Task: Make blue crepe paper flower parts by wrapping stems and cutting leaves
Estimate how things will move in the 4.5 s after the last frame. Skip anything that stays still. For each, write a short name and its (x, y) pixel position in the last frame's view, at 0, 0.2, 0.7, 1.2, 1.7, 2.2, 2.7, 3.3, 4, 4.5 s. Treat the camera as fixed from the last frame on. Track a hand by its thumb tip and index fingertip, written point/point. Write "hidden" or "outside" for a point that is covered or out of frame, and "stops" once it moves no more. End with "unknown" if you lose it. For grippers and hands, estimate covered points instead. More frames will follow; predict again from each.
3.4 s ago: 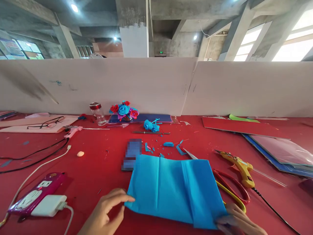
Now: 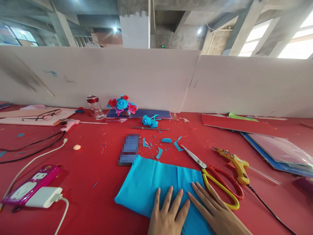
large blue crepe paper sheet: (164, 188) (159, 194) (164, 190) (172, 167) (154, 185) (156, 185) (155, 185) (156, 178) (157, 180) (154, 183)
left hand: (182, 215)/(192, 200) (183, 218)/(188, 208) (173, 201)/(180, 204) (171, 150)/(158, 154) (185, 217)/(181, 183) (169, 208)/(178, 186) (171, 200)/(176, 184) (168, 203)/(171, 180) (140, 189)/(152, 184) (185, 192)/(180, 164)
right hand: outside/(189, 197) outside/(188, 206) (204, 212)/(191, 196) (196, 173)/(199, 179) (191, 178)/(196, 189) (192, 178)/(194, 186) (191, 188)/(186, 191) (196, 192)/(185, 183) (203, 197)/(188, 186) (206, 197)/(192, 187)

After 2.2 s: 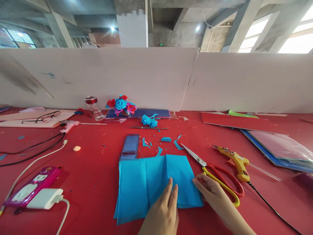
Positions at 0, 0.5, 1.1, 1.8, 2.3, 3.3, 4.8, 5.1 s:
large blue crepe paper sheet: (156, 185) (156, 184) (157, 177) (158, 179) (154, 182) (159, 186) stops
left hand: (170, 207)/(178, 186) (172, 199)/(177, 183) (169, 202)/(171, 179) (140, 188)/(153, 183) (185, 191)/(180, 164) unknown
right hand: (192, 177)/(194, 185) (191, 187)/(186, 190) (196, 191)/(185, 182) (204, 195)/(189, 185) (207, 195)/(192, 186) (216, 197)/(196, 188) (208, 202)/(196, 195) (181, 188)/(174, 168)

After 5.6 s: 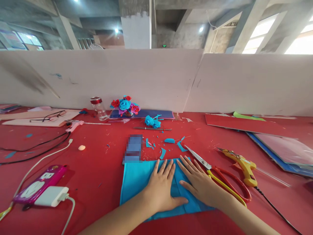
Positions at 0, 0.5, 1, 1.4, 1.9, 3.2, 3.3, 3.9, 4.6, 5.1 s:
large blue crepe paper sheet: (165, 187) (163, 187) (164, 187) (164, 184) (163, 181) (162, 180) (162, 180) (168, 191) (162, 193) (163, 195)
left hand: (189, 202)/(177, 165) (187, 195)/(178, 169) (198, 220)/(193, 191) outside/(214, 201) (209, 222)/(209, 197) (193, 218)/(189, 192) (192, 219)/(189, 193) (150, 177)/(156, 182) (128, 177)/(137, 180) (139, 173)/(145, 183)
right hand: (179, 182)/(177, 162) (180, 192)/(177, 168) (191, 185)/(184, 163) (192, 177)/(184, 160) (196, 181)/(187, 184) (190, 202)/(184, 182) (190, 205)/(183, 183) (197, 206)/(183, 192) (200, 208)/(186, 194) (200, 212)/(185, 195)

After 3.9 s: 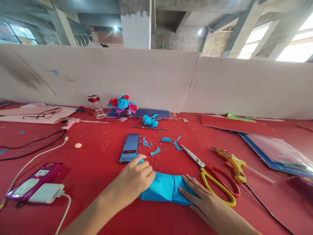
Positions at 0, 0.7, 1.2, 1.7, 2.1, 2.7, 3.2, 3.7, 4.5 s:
large blue crepe paper sheet: (164, 187) (157, 190) (158, 192) (157, 199) (169, 187) (177, 177) (183, 175) (196, 175) (173, 158)
left hand: (147, 173)/(153, 178) (124, 174)/(134, 177) (136, 169)/(142, 179) (182, 190)/(175, 176) (179, 161)/(174, 151) (166, 155)/(169, 147) (164, 154)/(166, 141) (162, 157)/(162, 146) (166, 167)/(172, 166)
right hand: (190, 202)/(177, 188) (194, 204)/(181, 190) (194, 207)/(180, 191) (194, 204)/(180, 198) (181, 163)/(176, 157) (173, 152)/(169, 152) (176, 147)/(174, 157) (169, 161)/(172, 162) (181, 143)/(176, 151)

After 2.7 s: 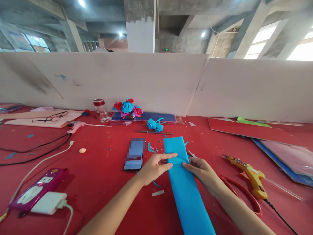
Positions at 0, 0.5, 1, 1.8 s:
large blue crepe paper sheet: (187, 191) (194, 189) (210, 189) (182, 167)
left hand: (174, 164)/(177, 154) (172, 163)/(173, 148) (171, 167)/(169, 154) (174, 178)/(181, 177)
right hand: (182, 162)/(177, 161) (185, 156)/(183, 166) (178, 171)/(180, 173) (191, 151)/(185, 160)

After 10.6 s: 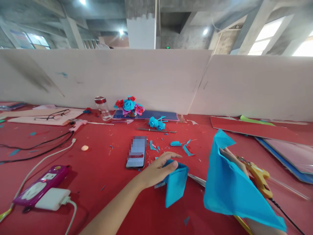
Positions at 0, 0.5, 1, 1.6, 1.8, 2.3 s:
small folded blue crepe paper piece: (176, 183) (184, 156) (184, 129) stops
left hand: (178, 164)/(182, 157) (172, 146)/(171, 141) (193, 142)/(192, 138) (177, 158)/(172, 172) (177, 159)/(173, 173) (176, 163)/(175, 170)

